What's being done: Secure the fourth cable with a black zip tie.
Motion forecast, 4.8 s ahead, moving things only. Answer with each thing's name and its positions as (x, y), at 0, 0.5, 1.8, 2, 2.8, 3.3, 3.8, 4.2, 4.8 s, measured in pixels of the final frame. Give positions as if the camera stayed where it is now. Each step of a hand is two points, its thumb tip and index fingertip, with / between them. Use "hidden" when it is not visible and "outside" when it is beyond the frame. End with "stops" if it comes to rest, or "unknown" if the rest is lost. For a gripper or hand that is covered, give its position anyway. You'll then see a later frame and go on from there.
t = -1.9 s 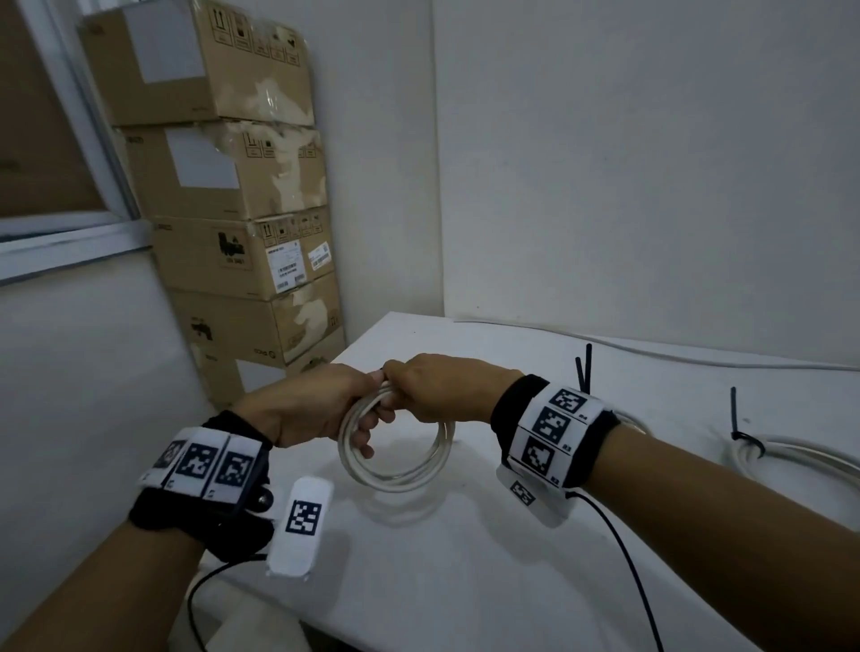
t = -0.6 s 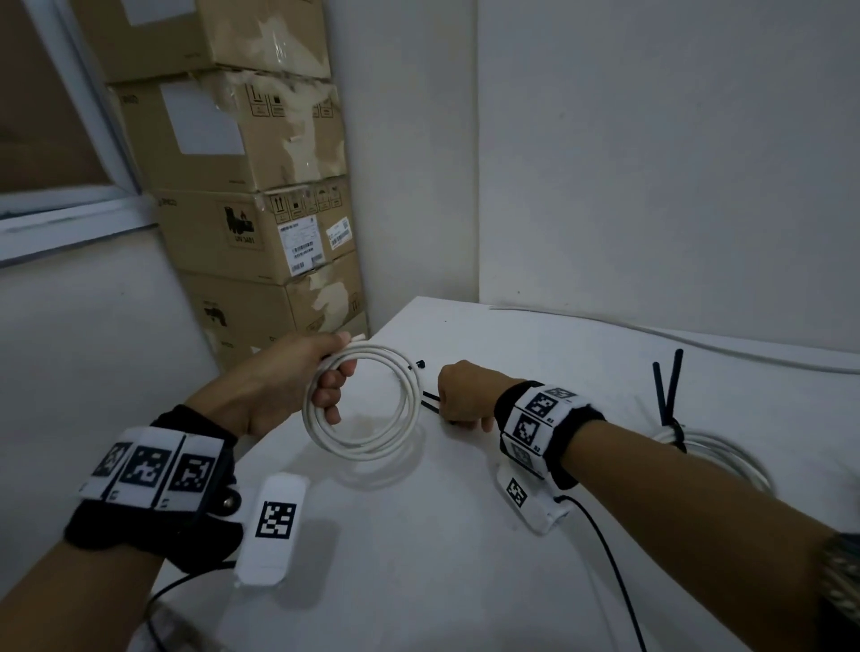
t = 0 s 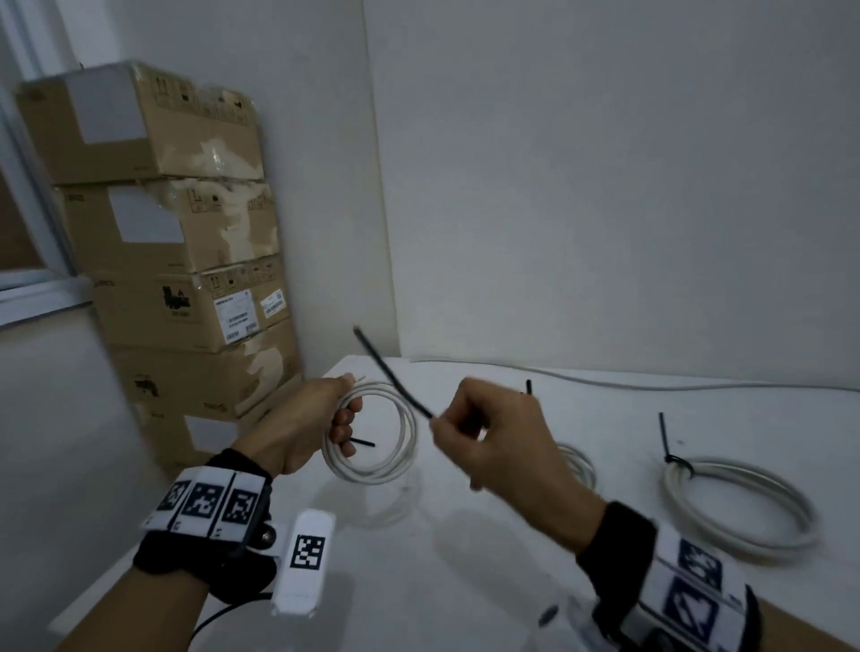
coiled white cable: (371, 433) (465, 412) (513, 458) (505, 452) (538, 488) (545, 494) (543, 502) (535, 499) (549, 519)
black zip tie: (394, 376) (490, 446) (503, 377) (493, 376) (519, 382) (539, 407) (539, 420) (536, 427) (536, 433)
left hand: (353, 372)/(357, 405) (444, 346)/(454, 383) (511, 382)/(515, 411) (498, 378)/(508, 402) (523, 396)/(536, 401) (524, 403)/(548, 410) (520, 415)/(542, 423) (517, 418)/(544, 428) (527, 423)/(553, 431)
right hand: (437, 422)/(459, 438) (512, 491)/(542, 498) (535, 443)/(531, 431) (517, 445)/(516, 433) (537, 399)/(532, 395) (543, 397)/(551, 393) (547, 403)/(551, 398) (540, 402)/(540, 408) (537, 389)/(540, 400)

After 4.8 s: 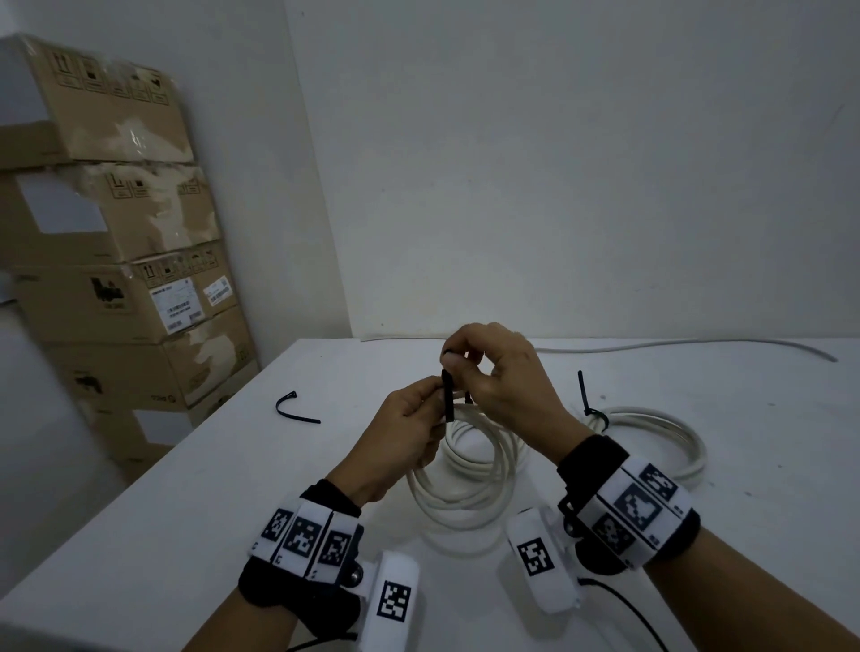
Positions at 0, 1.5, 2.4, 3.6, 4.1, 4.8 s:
coiled white cable: (461, 470) (477, 481) (474, 481) (457, 452) (463, 418) (457, 392)
black zip tie: (447, 394) (473, 391) (467, 379) (452, 336) (423, 324) (432, 308)
left hand: (442, 386)/(465, 391) (467, 403)/(477, 428) (469, 382)/(470, 412) (457, 349)/(456, 373) (433, 334)/(438, 355) (403, 359)/(409, 394)
right hand: (445, 352)/(448, 363) (466, 341)/(470, 352) (461, 335)/(467, 349) (437, 330)/(453, 346) (453, 317)/(452, 362) (498, 327)/(475, 364)

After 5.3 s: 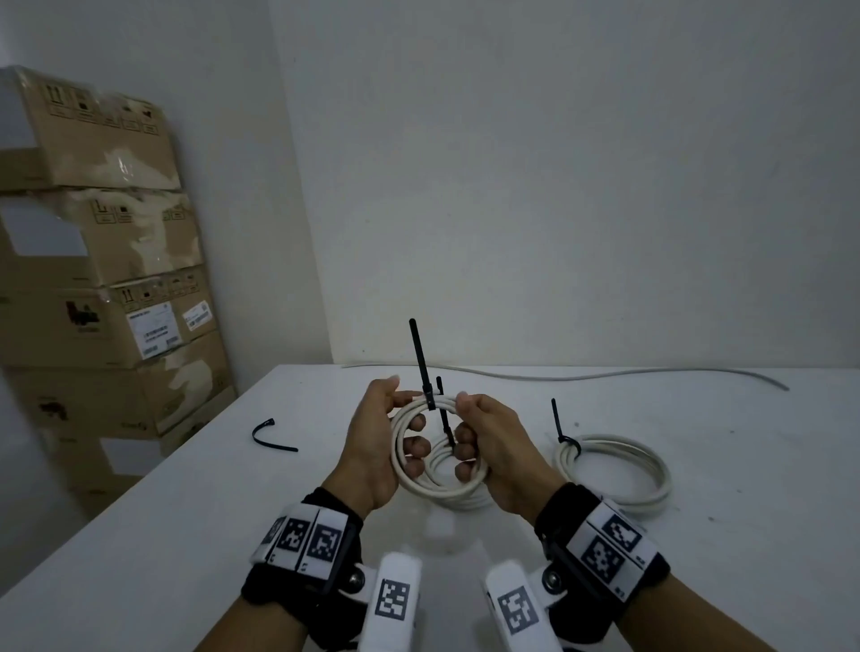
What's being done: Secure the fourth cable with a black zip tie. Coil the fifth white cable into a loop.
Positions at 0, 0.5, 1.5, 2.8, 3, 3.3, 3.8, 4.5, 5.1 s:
coiled white cable: (439, 446) (446, 466) (472, 482) (462, 455) (463, 456) stops
black zip tie: (422, 364) (420, 370) (455, 383) (459, 406) stops
long white cable: (571, 376) (571, 376) (571, 376) (571, 376) (571, 376) (571, 376) (571, 376) (622, 284) outside
left hand: (406, 382)/(426, 401) (440, 399)/(442, 401) (458, 410)/(456, 421) (442, 443)/(433, 447) (440, 424)/(426, 422) (470, 388)/(466, 395) (534, 353)/(521, 357) (536, 326)/(522, 325) (580, 244)/(593, 267)
right hand: (461, 389)/(454, 411) (453, 404)/(447, 425) (445, 380)/(465, 396) (482, 443)/(497, 440) (478, 431)/(494, 422) (534, 390)/(545, 399) (601, 375)/(599, 366) (613, 330)/(604, 327) (697, 139)/(699, 149)

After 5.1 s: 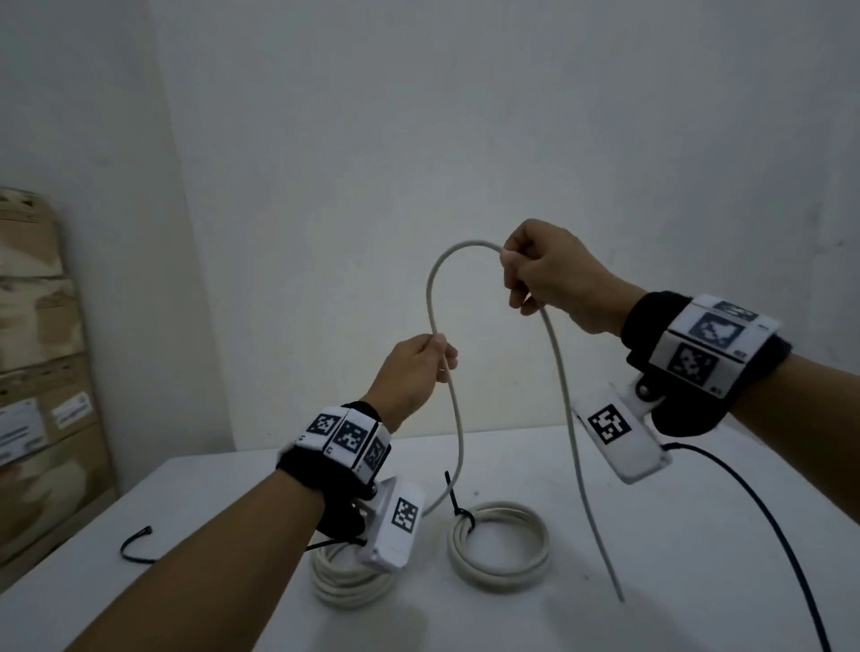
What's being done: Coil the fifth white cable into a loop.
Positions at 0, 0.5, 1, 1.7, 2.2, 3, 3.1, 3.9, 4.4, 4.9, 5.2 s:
long white cable: (464, 245) (408, 331) (299, 345) (351, 359) (338, 464) (281, 499) (280, 489) (297, 469) (302, 465) (285, 479) (281, 481)
left hand: (438, 331)/(453, 350) (444, 414)/(454, 441) (370, 429)/(393, 443) (293, 454)/(311, 457) (305, 425)/(319, 441) (244, 404)/(256, 422) (226, 400)/(239, 416) (280, 381)/(288, 416) (257, 428)/(272, 442) (301, 401)/(321, 440) (287, 409)/(304, 429)
right hand: (507, 252)/(507, 261) (477, 306)/(480, 329) (381, 491)/(394, 494) (460, 416)/(456, 427) (343, 520)/(351, 570) (362, 405)/(368, 429) (364, 410)/(362, 433) (347, 403)/(342, 394) (348, 406)/(336, 408) (320, 412)/(302, 405) (320, 415)/(305, 407)

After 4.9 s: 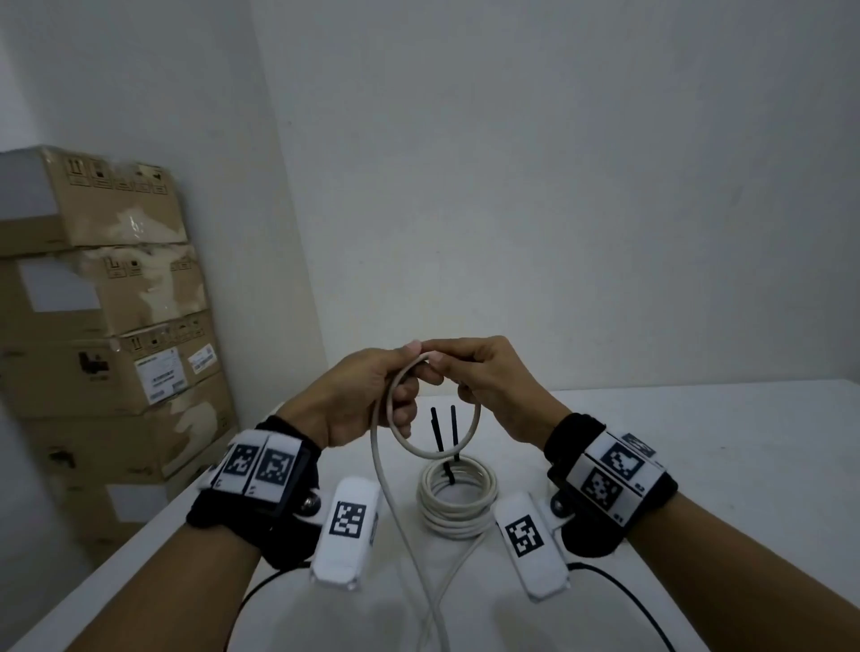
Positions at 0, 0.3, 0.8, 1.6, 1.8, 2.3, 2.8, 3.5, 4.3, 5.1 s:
long white cable: (423, 410) (416, 413) (408, 393) (400, 409) (397, 414) (401, 424) (368, 414) (379, 457) (390, 448) (400, 421)
left hand: (418, 344)/(438, 382) (404, 352)/(420, 371) (372, 351)/(394, 359) (352, 405)/(383, 392) (380, 367)/(409, 390) (393, 371)/(413, 388) (346, 342)/(367, 357) (369, 386)/(379, 412) (348, 402)/(363, 414) (378, 424)/(402, 428)
right hand: (436, 355)/(418, 349) (435, 359)/(419, 352) (446, 356)/(446, 370) (425, 367)/(428, 378) (416, 370)/(421, 382) (408, 384)/(412, 389) (380, 464)/(377, 485) (435, 425)/(447, 422) (397, 402)/(395, 415) (373, 457)/(376, 452)

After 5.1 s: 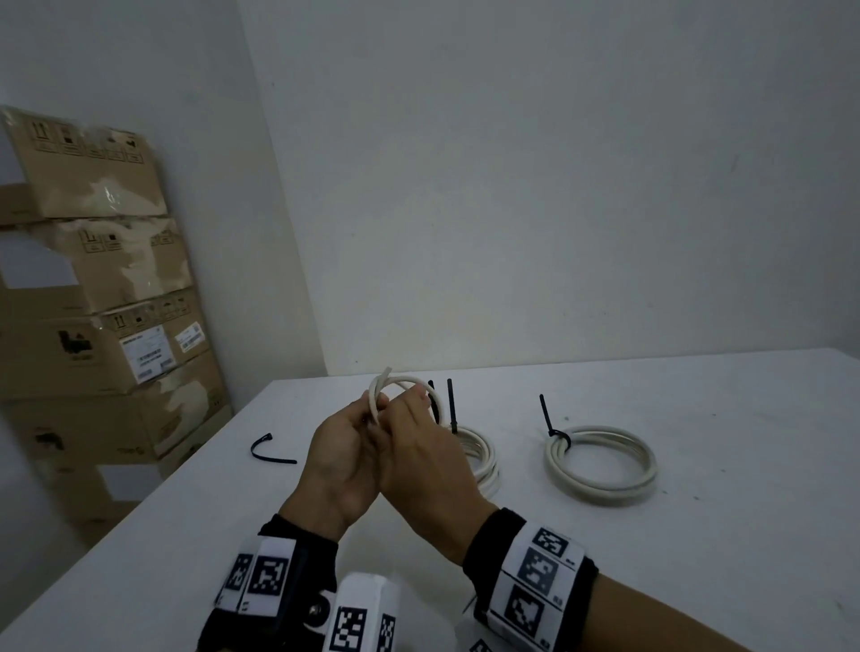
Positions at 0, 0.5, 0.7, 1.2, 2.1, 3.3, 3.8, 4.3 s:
long white cable: (400, 393) (387, 408) (383, 420) (390, 428) (360, 411) (390, 484) (395, 414) (376, 434)
left hand: (378, 396)/(402, 400) (349, 390)/(367, 397) (347, 388)/(358, 396) (354, 389)/(387, 402) (329, 370)/(337, 385) (392, 429)/(389, 456) (361, 384)/(393, 418) (363, 381)/(371, 406)
right hand: (374, 428)/(377, 423) (373, 469)/(390, 466) (419, 372)/(431, 397) (407, 396)/(412, 406) (380, 425)/(382, 432) (435, 389)/(438, 398) (360, 440)/(355, 445) (387, 389)/(381, 410)

